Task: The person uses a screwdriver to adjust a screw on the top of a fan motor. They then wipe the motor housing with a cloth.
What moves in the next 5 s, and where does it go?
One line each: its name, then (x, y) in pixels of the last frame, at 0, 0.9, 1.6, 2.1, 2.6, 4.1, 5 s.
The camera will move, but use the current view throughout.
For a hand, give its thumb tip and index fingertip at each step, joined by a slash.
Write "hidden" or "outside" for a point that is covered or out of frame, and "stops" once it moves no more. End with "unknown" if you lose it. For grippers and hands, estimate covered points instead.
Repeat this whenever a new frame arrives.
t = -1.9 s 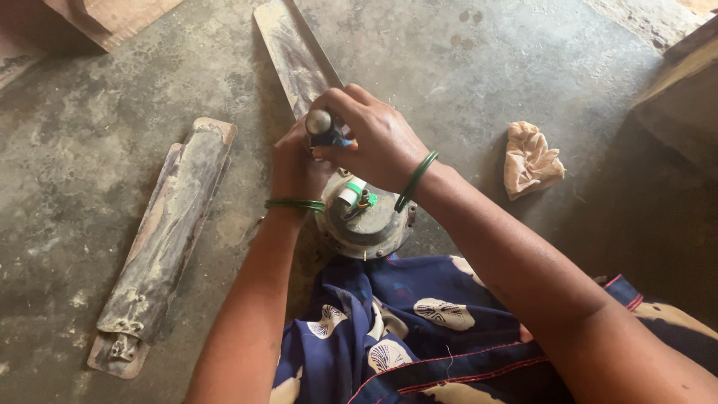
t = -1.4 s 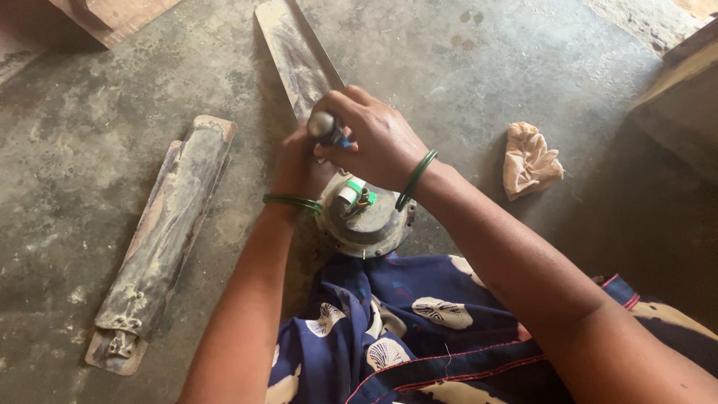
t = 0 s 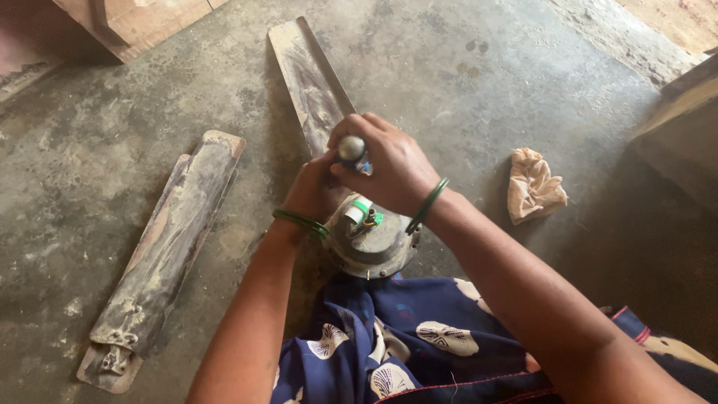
blue-handled screwdriver: (353, 155) (337, 161) (347, 160) (350, 159) (336, 162) (361, 124) (403, 161)
left hand: (357, 174)/(358, 156) (352, 168)/(346, 149) (354, 174)/(356, 155) (356, 173)/(355, 151) (353, 177)/(355, 151) (350, 171)/(340, 135) (344, 183)/(341, 176)
right hand: (336, 173)/(337, 142) (338, 179)/(337, 148) (341, 180)/(338, 147) (341, 180)/(340, 148) (339, 180)/(333, 147) (386, 151)/(385, 119) (412, 173)/(414, 161)

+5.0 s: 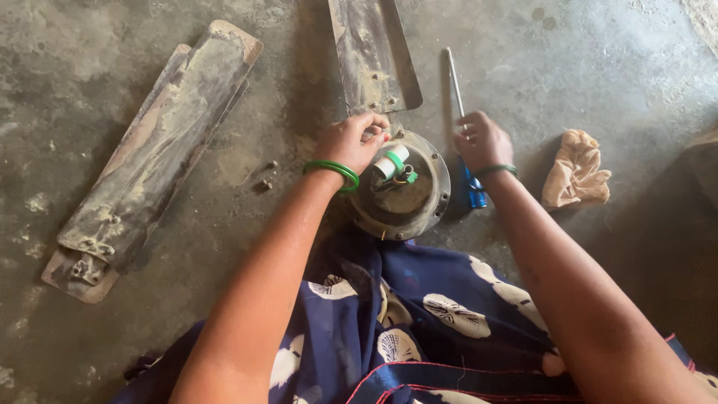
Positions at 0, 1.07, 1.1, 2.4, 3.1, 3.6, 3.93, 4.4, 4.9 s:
blue-handled screwdriver: (462, 126) (481, 123) stops
dusty metal fan blade: (370, 43) (370, 43) (370, 43) (370, 43) (384, 47) (367, 43) (337, 50) (312, 60) (299, 58)
left hand: (385, 136)/(382, 126) (375, 138)/(374, 132) (375, 138)/(374, 132) (303, 160)/(294, 161) (372, 102)/(364, 94) (350, 95)/(346, 82) (309, 97)/(305, 84) (276, 110)/(277, 96) (259, 106)/(259, 98)
right hand: (457, 138)/(461, 124) (408, 124)/(416, 124) (408, 122)/(416, 121) (397, 120)/(398, 112) (434, 91)/(434, 83) (414, 92)/(417, 80) (389, 98)/(388, 88) (408, 110)/(404, 104) (431, 117)/(428, 110)

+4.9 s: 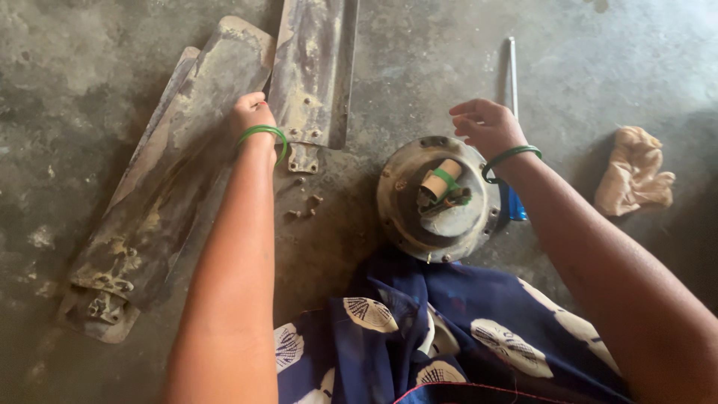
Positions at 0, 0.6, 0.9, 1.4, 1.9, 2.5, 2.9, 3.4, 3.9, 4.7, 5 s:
round metal fan motor: (439, 200) (451, 196) (444, 200) (438, 189) (430, 166) (436, 149) stops
left hand: (264, 103)/(264, 94) (374, 134)/(370, 132) (385, 156)/(384, 158) (372, 149)/(384, 162) (364, 126)/(369, 138) (282, 151)/(281, 153) (287, 172)/(284, 167) (294, 205)/(292, 190) (324, 182)/(330, 177) (378, 152)/(380, 146) (387, 143)/(392, 140)
right hand: (459, 122)/(455, 113) (509, 163)/(507, 158) (497, 167)/(487, 164) (491, 151)/(476, 154) (486, 133)/(476, 128) (518, 156)/(522, 143) (444, 152)/(437, 144) (385, 185)/(378, 179) (378, 197)/(371, 190) (385, 173)/(385, 144) (392, 161)/(397, 141)

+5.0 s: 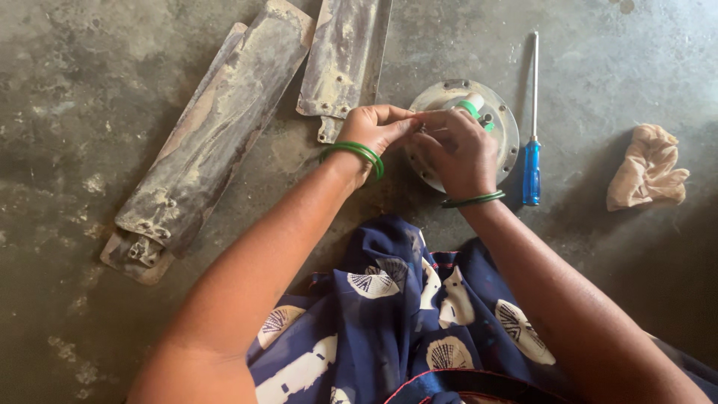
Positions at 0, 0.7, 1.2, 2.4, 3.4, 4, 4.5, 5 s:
left hand: (411, 124)/(416, 121) (334, 161)/(333, 149) (318, 169)/(321, 168) (384, 162)/(388, 157) (332, 146)/(328, 139) (388, 206)/(388, 204) (323, 191)/(321, 179) (331, 131)/(333, 124)
right hand: (415, 139)/(421, 120) (414, 156)/(423, 139) (406, 171)/(413, 154) (391, 188)/(392, 160) (403, 179)/(400, 164) stops

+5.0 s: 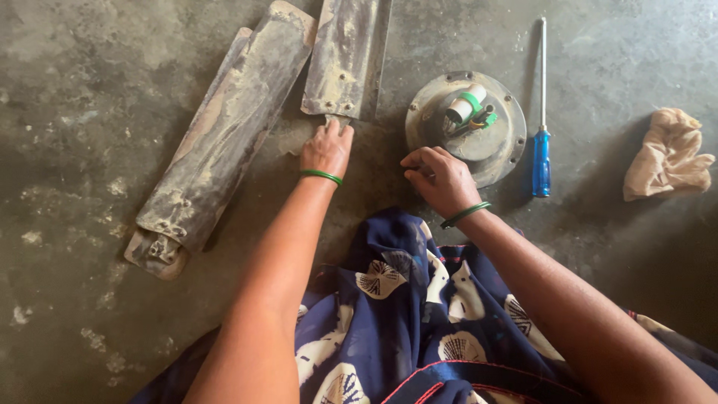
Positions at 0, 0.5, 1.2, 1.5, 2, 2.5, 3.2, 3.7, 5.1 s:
crumpled beige cloth: (666, 156) (666, 156) (666, 156) (666, 156) (666, 156) (666, 156) (666, 156) (666, 156) (643, 135)
left hand: (342, 138)/(344, 131) (344, 141)/(346, 136) (285, 148)/(284, 150) (284, 145)/(284, 147) (289, 142)/(284, 144) (307, 125)/(300, 129) (391, 121)/(382, 118) (411, 114)/(407, 106) (436, 109)/(435, 99)
right hand: (408, 177)/(407, 164) (410, 177)/(407, 164) (410, 176)/(409, 163) (410, 177)/(408, 164) (411, 176)/(410, 164) (412, 176)/(412, 164) (431, 165)/(430, 154) (532, 88)/(531, 82) (632, 142)/(643, 127)

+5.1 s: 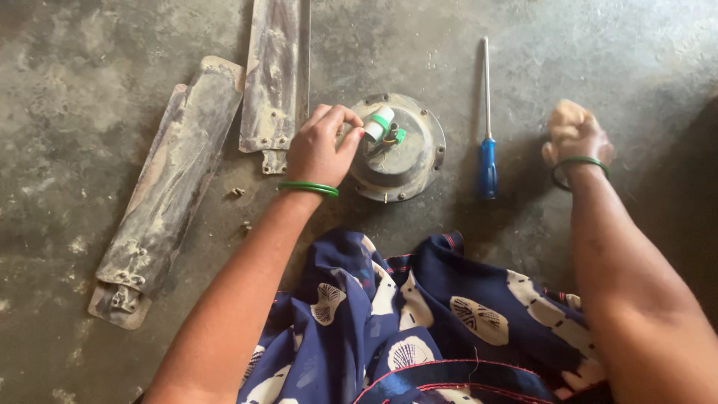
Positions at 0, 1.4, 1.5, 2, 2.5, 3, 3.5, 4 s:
crumpled beige cloth: (570, 121) (405, 116) (404, 116) (409, 128) (433, 130) (435, 130) (425, 100) (437, 130)
left hand: (358, 131)/(355, 122) (396, 172)/(368, 114) (395, 173)/(368, 116) (386, 162)/(377, 117) (395, 169)/(378, 113) stops
right hand: (565, 129)/(572, 113) (421, 134)/(407, 113) (420, 138)/(407, 118) (422, 154)/(406, 129) (441, 135)/(433, 130) (439, 142)/(441, 132) (433, 116)/(425, 89) (425, 168)/(435, 119)

